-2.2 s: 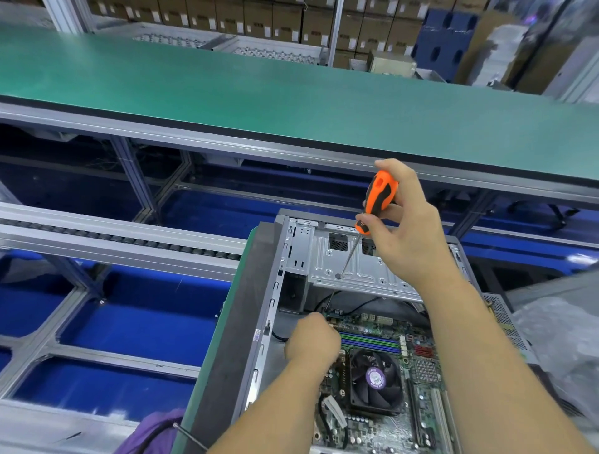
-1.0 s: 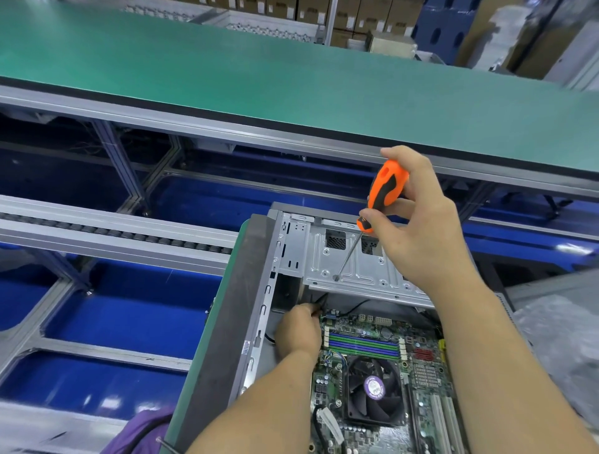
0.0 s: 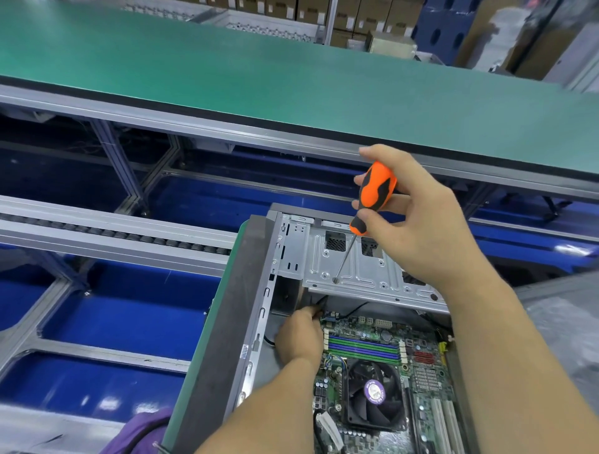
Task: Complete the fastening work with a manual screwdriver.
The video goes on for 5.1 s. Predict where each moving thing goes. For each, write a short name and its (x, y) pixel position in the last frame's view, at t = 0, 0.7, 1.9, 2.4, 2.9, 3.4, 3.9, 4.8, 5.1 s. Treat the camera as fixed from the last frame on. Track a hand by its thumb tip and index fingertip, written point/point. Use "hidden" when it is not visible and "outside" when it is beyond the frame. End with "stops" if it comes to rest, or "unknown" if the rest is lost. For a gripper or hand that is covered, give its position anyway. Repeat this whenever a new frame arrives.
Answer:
right hand: (356, 212)/(359, 156) (358, 207)/(367, 156) (343, 199)/(341, 154) (344, 205)/(346, 163) (351, 200)/(360, 145) (365, 191)/(373, 144) (362, 210)/(377, 149) (357, 209)/(385, 162) (346, 217)/(368, 146)

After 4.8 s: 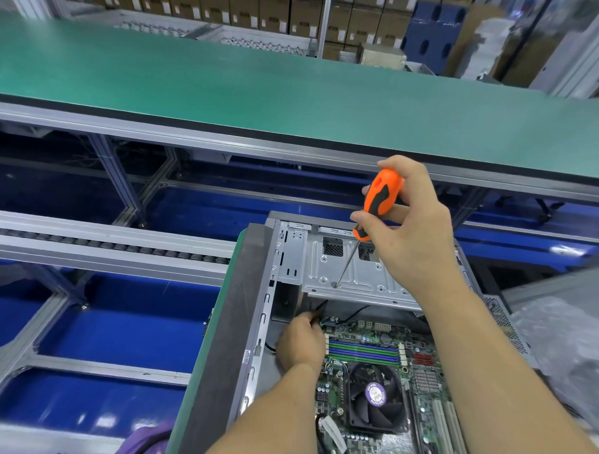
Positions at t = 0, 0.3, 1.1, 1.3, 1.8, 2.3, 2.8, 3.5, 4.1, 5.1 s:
orange and black screwdriver: (373, 208) (358, 208) (364, 205) (362, 205) (364, 209) (368, 206) (368, 209) (359, 208) (360, 210) (365, 214)
right hand: (352, 215)/(377, 170) (342, 223)/(360, 156) (350, 206)/(356, 157) (355, 206)/(354, 157) (359, 211)/(359, 162) (353, 208)/(351, 164) (348, 212)/(352, 168) (346, 217)/(347, 159) (349, 221)/(347, 172) (351, 222)/(352, 187)

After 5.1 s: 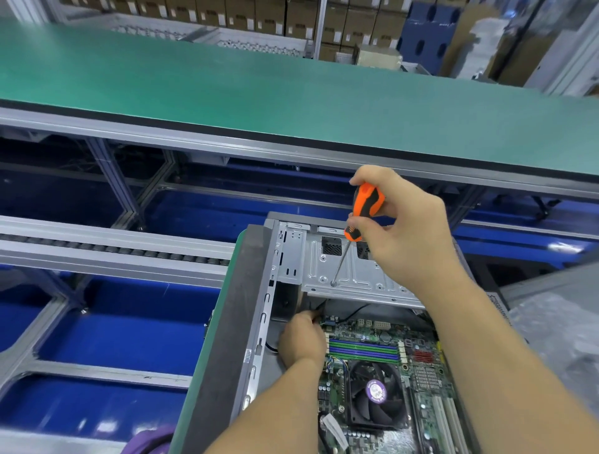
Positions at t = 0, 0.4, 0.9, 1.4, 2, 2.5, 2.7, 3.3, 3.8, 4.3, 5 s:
orange and black screwdriver: (361, 212) (369, 209) (365, 207) (366, 208) (356, 222) (369, 215) (380, 213) (544, 237) (581, 256) (586, 255) (561, 205)
left hand: (313, 321)/(318, 314) (313, 320)/(318, 314) (314, 320)/(318, 313) (313, 320)/(318, 313) (313, 321)/(318, 318) (309, 322)/(312, 320) (315, 325)/(316, 333) (344, 327)/(336, 328) (336, 330)/(327, 328) (343, 332)/(343, 343) (326, 328)/(326, 321)
right hand: (348, 221)/(349, 186) (351, 217)/(359, 179) (352, 218)/(348, 169) (343, 215)/(348, 153) (353, 231)/(345, 203) (360, 227)/(355, 187) (370, 227)/(368, 179) (518, 236)/outside (566, 247)/outside (575, 244)/outside (534, 204)/outside

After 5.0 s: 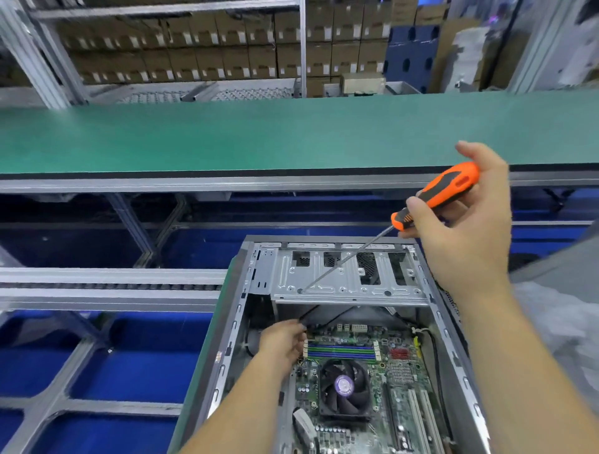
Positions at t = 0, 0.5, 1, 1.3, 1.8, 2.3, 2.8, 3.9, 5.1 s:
orange and black screwdriver: (423, 199) (338, 200) (326, 204) (323, 204) (314, 203) (311, 204) (303, 215) (302, 219) (296, 221)
left hand: (304, 334)/(304, 328) (301, 327)/(301, 321) (298, 325)/(300, 323) (298, 324)/(300, 323) (300, 327)/(299, 322) (289, 339)/(293, 335) (293, 347)/(289, 349) (293, 347)/(290, 347) (294, 349)/(287, 344)
right hand: (411, 201)/(451, 149) (326, 204)/(333, 154) (316, 208)/(318, 159) (313, 210)/(314, 157) (309, 211)/(303, 158) (304, 214)/(298, 160) (299, 224)/(290, 173) (297, 228)/(289, 184) (278, 237)/(292, 201)

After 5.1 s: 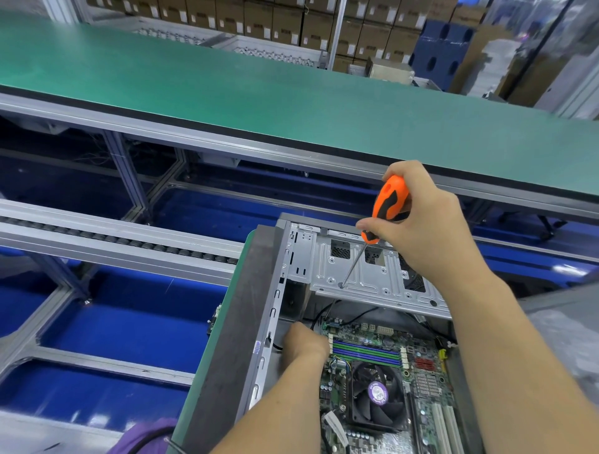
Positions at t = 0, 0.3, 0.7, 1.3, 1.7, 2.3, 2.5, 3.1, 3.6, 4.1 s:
left hand: (314, 341)/(305, 334) (313, 342)/(307, 336) (313, 341)/(309, 338) (313, 340)/(308, 336) (312, 340)/(310, 337) (313, 341)/(310, 338) (314, 335)/(316, 331) (320, 328)/(322, 316) stops
right hand: (353, 226)/(386, 188) (352, 225)/(372, 175) (365, 226)/(366, 181) (359, 228)/(364, 182) (366, 227)/(362, 177) (367, 226)/(362, 163) (367, 226)/(362, 164) (365, 225)/(363, 161) (366, 226)/(369, 174) (368, 225)/(368, 173)

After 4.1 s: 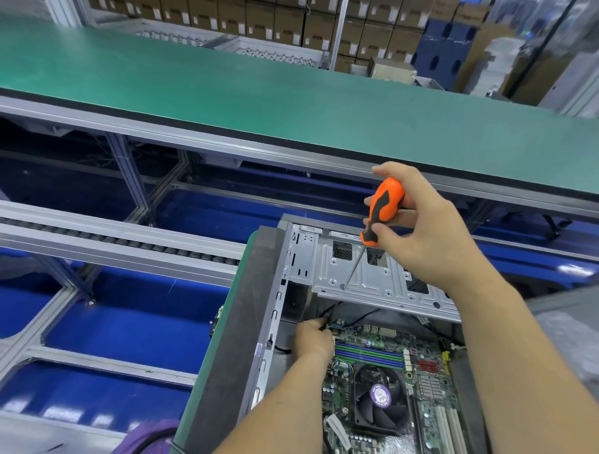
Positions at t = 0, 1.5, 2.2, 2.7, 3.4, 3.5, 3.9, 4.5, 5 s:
left hand: (324, 332)/(327, 318) (322, 331)/(325, 318) (323, 332)/(325, 319) (323, 332)/(326, 318) (322, 332)/(325, 317) (321, 332)/(325, 316) (323, 331)/(327, 317) (322, 330)/(322, 322) (318, 333)/(320, 336)
right hand: (370, 227)/(370, 175) (375, 227)/(377, 164) (370, 223)/(376, 170) (375, 215)/(380, 171) (380, 211)/(383, 162) (374, 212)/(377, 168) (371, 208)/(367, 159) (368, 208)/(368, 161) (367, 206)/(373, 158)

